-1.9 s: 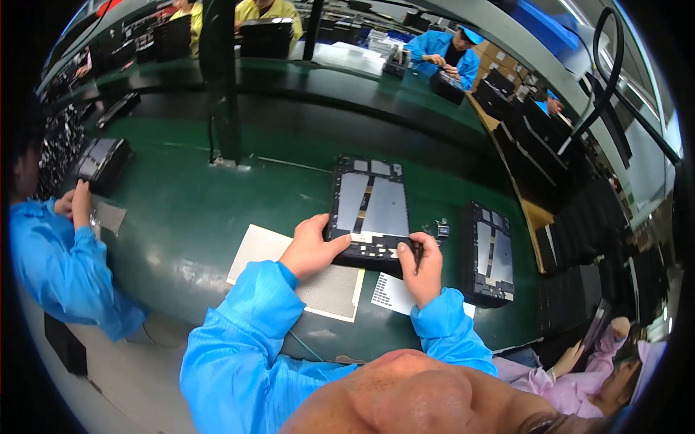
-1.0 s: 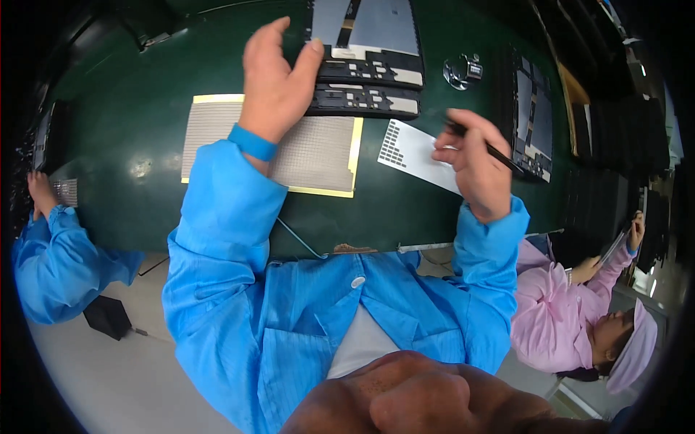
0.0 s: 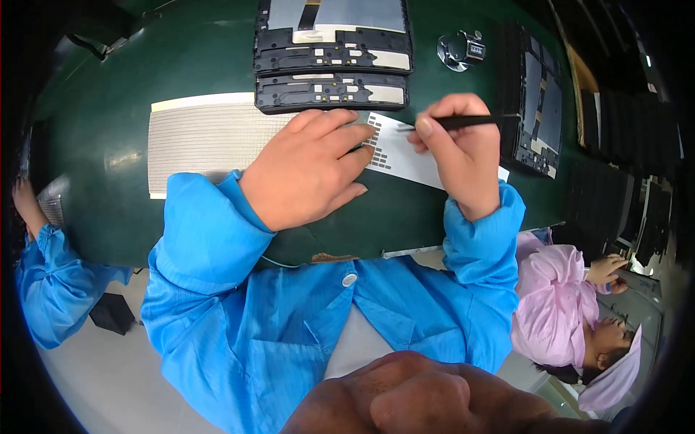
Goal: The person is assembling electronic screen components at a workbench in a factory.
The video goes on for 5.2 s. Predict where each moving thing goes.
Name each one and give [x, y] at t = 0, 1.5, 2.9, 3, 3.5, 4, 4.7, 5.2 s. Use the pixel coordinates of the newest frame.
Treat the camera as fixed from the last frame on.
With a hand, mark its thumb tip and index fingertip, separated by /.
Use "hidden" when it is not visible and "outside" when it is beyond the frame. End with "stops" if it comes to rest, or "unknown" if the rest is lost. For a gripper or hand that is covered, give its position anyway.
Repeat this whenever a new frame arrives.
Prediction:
black tweezers: [458, 122] [457, 83] [400, 125] [397, 137] [393, 131] [438, 142] [440, 134] [429, 110]
left hand: [351, 190]/[372, 153] [315, 105]/[318, 67] [306, 124]/[330, 64] [308, 124]/[332, 64] unknown
right hand: [417, 126]/[427, 118] [411, 77]/[422, 71] [362, 136]/[373, 125] [355, 148]/[366, 137] [353, 138]/[365, 126] [408, 141]/[414, 135] [402, 133]/[413, 127] [376, 112]/[387, 103]

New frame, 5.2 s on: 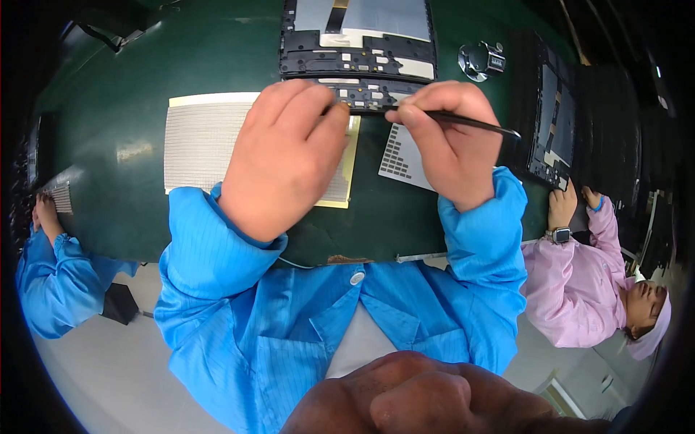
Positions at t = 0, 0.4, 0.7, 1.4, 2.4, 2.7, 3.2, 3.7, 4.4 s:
black tweezers: [454, 119] [431, 117] [423, 128] [404, 157] [424, 34] [419, 49] [415, 159] [426, 147] [452, 47]
left hand: [336, 137]/[340, 111] [331, 138]/[339, 107] [334, 140]/[352, 111] [323, 173]/[325, 158] [332, 109]/[335, 65] [332, 117]/[344, 63] [342, 122]/[349, 62] [345, 117]/[359, 59] unknown
right hand: [402, 118]/[413, 109] [384, 114]/[394, 109] [379, 122]/[391, 115] [369, 165]/[376, 158] [380, 44]/[388, 37] [369, 60]/[377, 53] [380, 167]/[386, 160] [394, 152]/[400, 143] [409, 52]/[416, 47]

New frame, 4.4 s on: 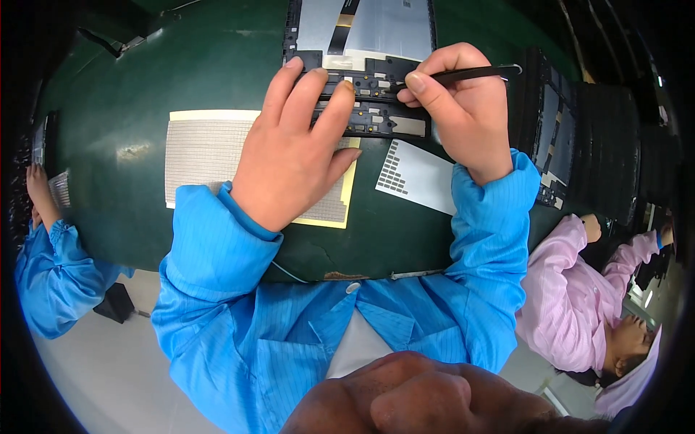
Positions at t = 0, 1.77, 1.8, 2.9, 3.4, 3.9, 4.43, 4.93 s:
black tweezers: [456, 76] [448, 100] [448, 99] [455, 83] [461, 79] [454, 85] [450, 73] [453, 67]
right hand: [413, 80]/[420, 74] [401, 101]/[411, 95] [401, 101]/[411, 95] [409, 86]/[416, 80] [415, 77]/[424, 71] [408, 87]/[415, 81] [408, 76]/[416, 78] [414, 68]/[423, 67]

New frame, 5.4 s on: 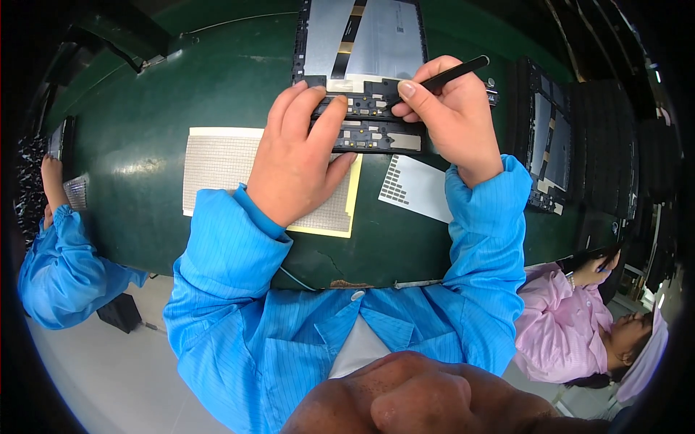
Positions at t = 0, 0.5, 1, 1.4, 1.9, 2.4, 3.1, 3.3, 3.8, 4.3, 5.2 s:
black screen assembly with silver back: [361, 47] [361, 47] [361, 47] [362, 46] [359, 10] [152, 146] [123, 139] stops
black tweezers: [439, 80] [440, 84] [443, 95] [479, 85] [462, 113] [433, 111] [505, 169] [463, 166] [470, 178] [452, 186] [453, 149]
right hand: [402, 86]/[411, 85] [403, 91]/[410, 85] [403, 102]/[414, 94] [447, 67]/[454, 62] [446, 75]/[448, 56] [404, 99]/[394, 83] [473, 162]/[478, 149] [445, 162]/[450, 151] [446, 174]/[451, 170] [419, 188]/[427, 181] [417, 151]/[426, 143]

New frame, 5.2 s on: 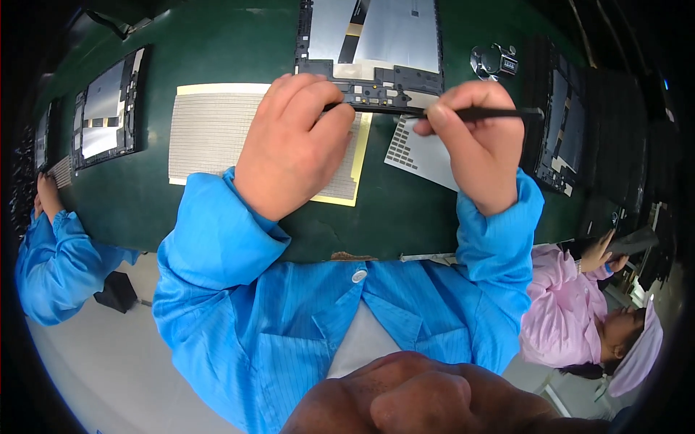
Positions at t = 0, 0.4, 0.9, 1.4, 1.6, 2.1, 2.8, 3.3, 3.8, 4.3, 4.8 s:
black screen assembly with silver back: [370, 38] [370, 38] [370, 38] [370, 38] [370, 38] [370, 38] [370, 38] [370, 38] [370, 38] [370, 38] [382, 20]
black tweezers: [474, 114] [469, 160] [473, 161] [409, 159] [420, 157] [429, 71] [416, 165] [418, 158] [458, 79] [453, 83] [475, 71]
left hand: [337, 129]/[348, 113] [339, 135]/[351, 111] [337, 135]/[350, 113] [337, 140]/[353, 106] [337, 139]/[348, 110] [339, 142]/[349, 113] [340, 137]/[360, 95] [343, 131]/[357, 98] [341, 136]/[356, 100] [342, 141]/[356, 102] [330, 110]/[308, 53]
right hand: [434, 113]/[444, 104] [437, 156]/[448, 149] [440, 166]/[452, 153] [372, 170]/[382, 160] [382, 164]/[392, 156] [384, 80]/[397, 71] [375, 182]/[385, 171] [385, 167]/[394, 158] [419, 82]/[428, 75] [409, 94]/[418, 86] [461, 55]/[457, 44]

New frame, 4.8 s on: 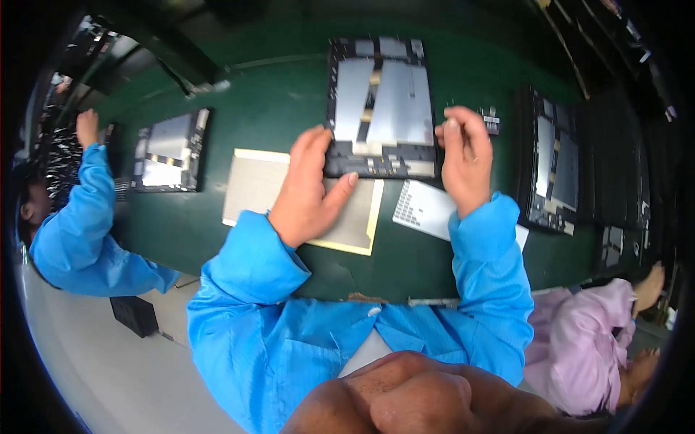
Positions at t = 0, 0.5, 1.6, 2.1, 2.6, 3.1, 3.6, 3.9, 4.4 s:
black screen assembly with silver back: [381, 106] [370, 111] [160, 142] stops
stack of black screen assemblies: [552, 163] [552, 163] [552, 163] [552, 163] [552, 163] [549, 159] [553, 171] [585, 181] [389, 97]
black tweezers: [462, 136] [455, 134] [438, 141] hidden hidden hidden hidden hidden hidden
left hand: [350, 178]/[332, 134] [368, 132]/[367, 123] [160, 157]/[168, 157] [360, 210]/[363, 178] [387, 237]/[394, 205] [523, 204]/[505, 181] [535, 205]/[519, 193] [547, 241]/[540, 189] [354, 138]/[360, 125]
right hand: [448, 125]/[445, 115] [437, 116]/[435, 115] [418, 134]/[419, 125] [447, 148]/[449, 136] [578, 209]/[579, 207] [562, 209]/[569, 208] [575, 226]/[578, 222] [590, 256]/[593, 249] [448, 137]/[465, 126]

